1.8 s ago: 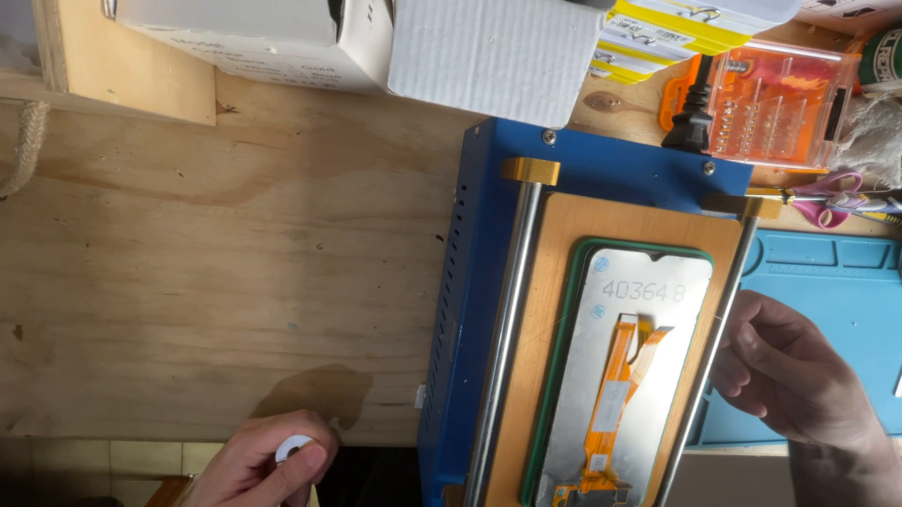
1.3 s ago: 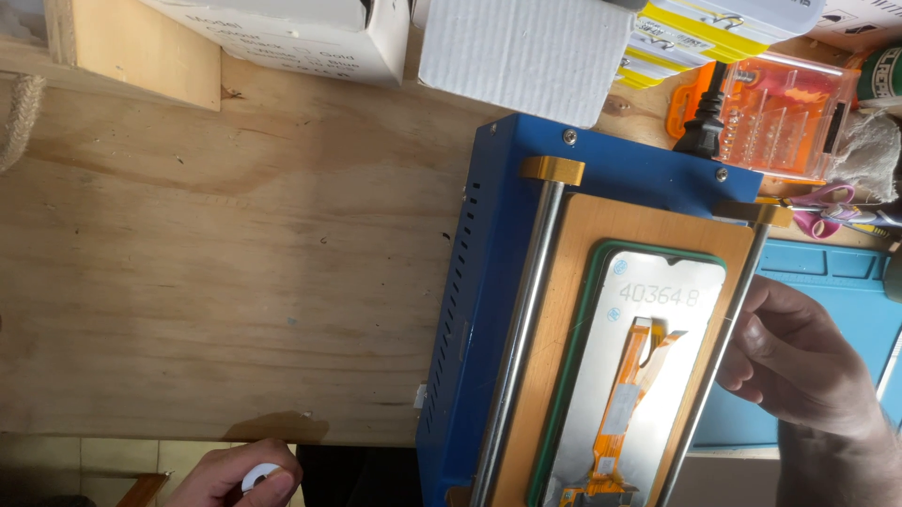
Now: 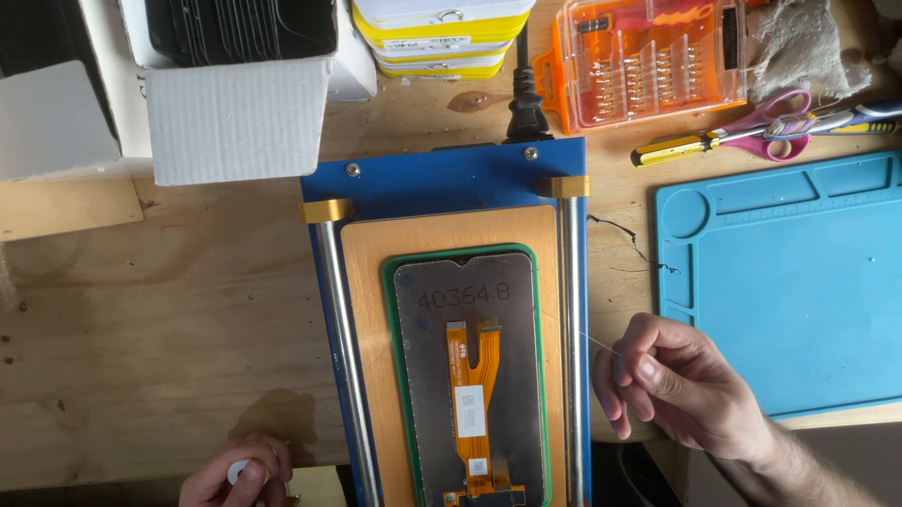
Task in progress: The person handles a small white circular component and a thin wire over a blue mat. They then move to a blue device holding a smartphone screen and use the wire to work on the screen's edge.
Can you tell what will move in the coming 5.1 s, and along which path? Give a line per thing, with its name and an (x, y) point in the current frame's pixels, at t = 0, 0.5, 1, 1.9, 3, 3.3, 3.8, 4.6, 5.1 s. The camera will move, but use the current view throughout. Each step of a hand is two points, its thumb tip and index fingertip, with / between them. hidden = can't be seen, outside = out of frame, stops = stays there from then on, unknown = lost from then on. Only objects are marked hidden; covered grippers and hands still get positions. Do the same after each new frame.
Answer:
small white wire spool: (241, 470) (267, 428) (280, 384) (286, 419) (271, 496) (275, 499) (285, 492) (255, 469) (267, 430)
thin cutting wire: (599, 344) (612, 377) (619, 392) (625, 337) hidden hidden (617, 295) (595, 350) (607, 380)
left hand: (259, 465)/(279, 474) (282, 422)/(301, 444) (298, 381)/(311, 403) (311, 415)/(293, 452) (294, 493)/outside (300, 495)/outside (310, 488)/outside (282, 462)/(292, 477) (283, 425)/(302, 444)
right hand: (639, 363)/(631, 386) (662, 414)/(664, 438) (673, 434)/(676, 463) (708, 371)/(696, 392) (627, 303)/(619, 318) (621, 293)/(617, 306) (610, 298)/(608, 319) (632, 364)/(627, 389) (647, 408)/(644, 432)

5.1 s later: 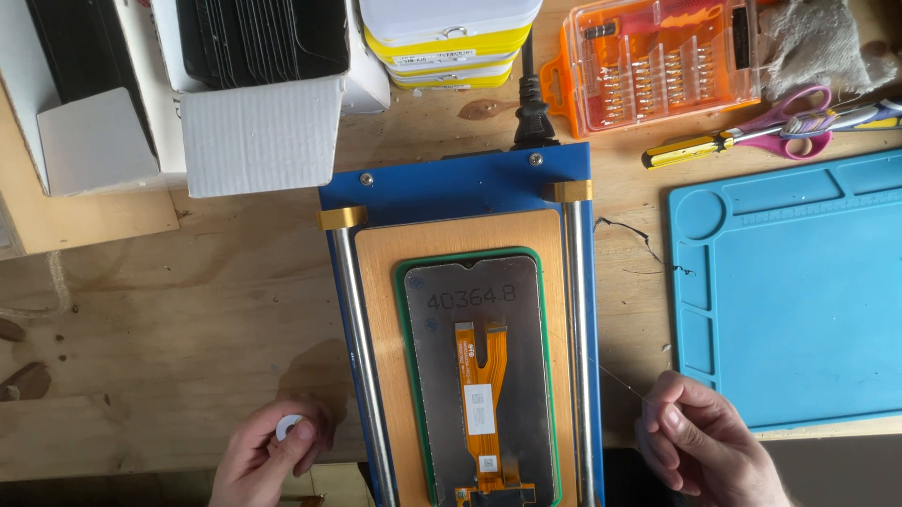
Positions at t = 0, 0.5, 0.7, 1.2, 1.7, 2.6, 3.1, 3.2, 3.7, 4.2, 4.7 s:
small white wire spool: (290, 427) (316, 391) (320, 395) (311, 427) (298, 477) (306, 488) (285, 482) (276, 468) (282, 441) (306, 409) (324, 390)
thin cutting wire: (622, 382) (632, 401) (634, 398) (641, 339) (621, 307) (624, 306) (607, 340) (609, 351) (617, 385) (625, 402) (630, 405)
left hand: (306, 422)/(324, 441) (338, 388)/(348, 414) (336, 393)/(350, 422) (334, 423)/(321, 458) (322, 471)/(319, 499) (326, 482)/(327, 504) (307, 474)/(314, 493) (293, 459)/(310, 474) (299, 437)/(320, 446) (321, 403)/(346, 412) (344, 385)/(350, 407)
right hand: (664, 410)/(661, 435) (681, 438)/(676, 463) (687, 433)/(688, 458) (707, 361)/(700, 384) (659, 292)/(665, 317) (626, 307)/(626, 327) (632, 351)/(624, 375) (638, 363)/(635, 387) (660, 406)/(652, 431) (670, 433)/(673, 461) (682, 436)/(681, 466)

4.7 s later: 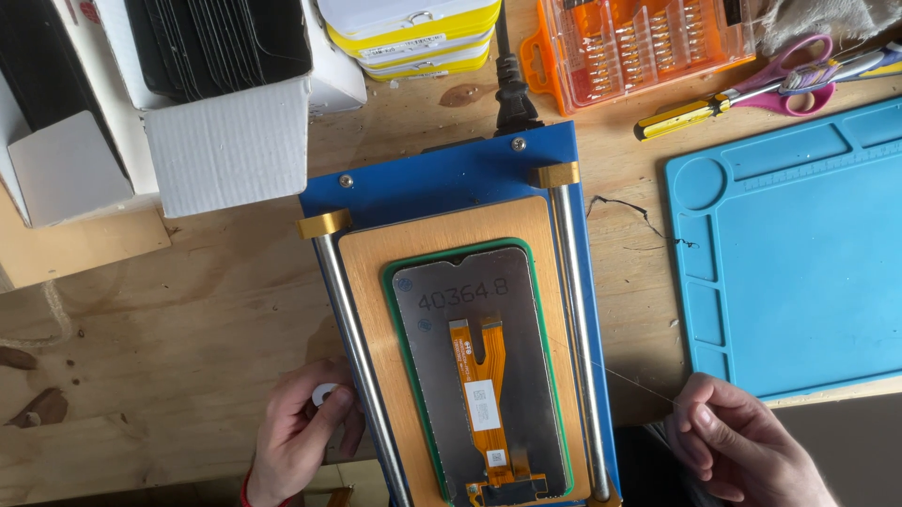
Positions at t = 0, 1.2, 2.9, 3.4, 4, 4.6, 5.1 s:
small white wire spool: (326, 394) (336, 493) (301, 494) (303, 489) (305, 478) (308, 471) (303, 456)
thin cutting wire: (637, 384) hidden (571, 385) (575, 398) (580, 405) (589, 437) (580, 427)
left hand: (345, 388)/(354, 408) (358, 484)/outside (326, 483)/(331, 502) (328, 479)/(335, 500) (330, 472)/(337, 488) (329, 464)/(335, 483) (320, 451)/(335, 454)
right hand: (694, 410)/(695, 440) (654, 312)/(648, 334) (616, 384)/(614, 418) (625, 404)/(623, 439) (631, 417)/(634, 451) (653, 468)/(652, 495) (640, 451)/(642, 478)

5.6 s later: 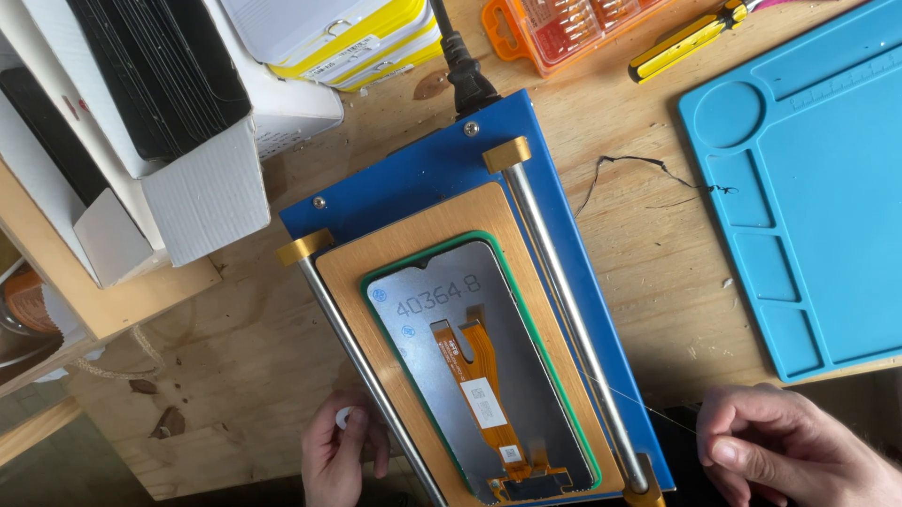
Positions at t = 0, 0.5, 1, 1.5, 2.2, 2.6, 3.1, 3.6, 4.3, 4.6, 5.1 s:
small white wire spool: (347, 417) (344, 389) (348, 404) (360, 420) (384, 463) (405, 482) (379, 503) outside (423, 495) (418, 496) outside
thin cutting wire: (658, 414) (667, 412) (689, 419) (696, 395) (680, 342) (676, 316) (396, 459) (451, 434) (546, 402) (593, 387) (681, 357)
left hand: (359, 408)/(377, 413) (357, 379)/(375, 391) (369, 406)/(381, 410) (381, 415)/(393, 427) (398, 459)/(411, 483) (421, 480)/(423, 499) outside outside (441, 497)/outside (435, 496)/outside outside
right hand: (715, 444)/(728, 474) (750, 455)/(765, 488) (745, 445)/(767, 472) (791, 423)/(810, 458) (781, 370)/(782, 385) (722, 340)/(734, 353) (696, 326)/(695, 336) (687, 334)/(695, 353) (666, 343)/(675, 359) (677, 347)/(698, 357) (693, 393)/(703, 408)

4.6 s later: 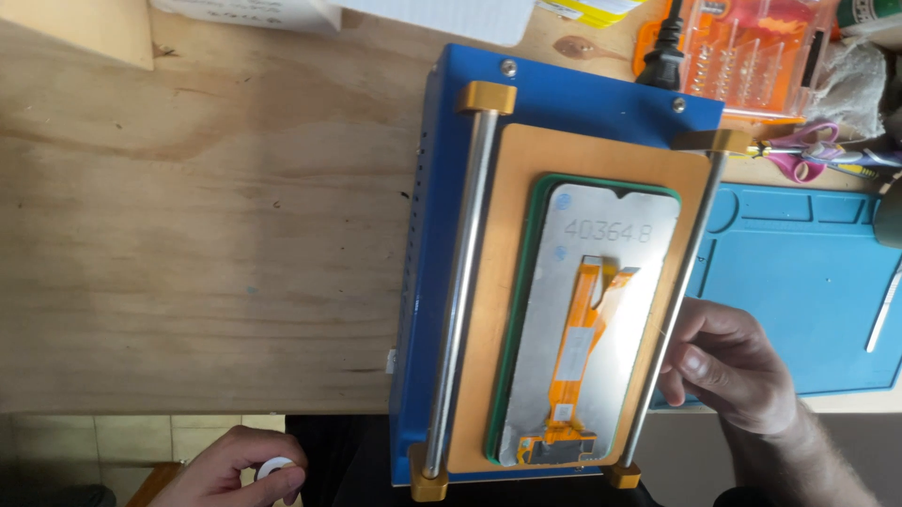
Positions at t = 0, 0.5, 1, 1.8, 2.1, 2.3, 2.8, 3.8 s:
small white wire spool: (275, 469) (276, 486) (276, 478) (344, 376) (365, 376) (363, 393) (335, 427) (272, 477)
thin cutting wire: (568, 375) (636, 368) (632, 377) (629, 400) (633, 410) (654, 413) hidden hidden
left hand: (304, 470)/(289, 496) (314, 494)/(301, 506) (312, 488)/(303, 503) (373, 383)/(364, 406) (397, 383)/(383, 411) (400, 396)/(383, 427) (370, 428)/(357, 460) (297, 484)/(296, 499)
right hand: (681, 353)/(680, 366) (668, 392)/(654, 408) (660, 429)/(648, 446) (650, 460)/(637, 475) (649, 461)/(641, 475) (679, 465)/(671, 482) (722, 417)/(710, 436) (711, 353)/(697, 374)

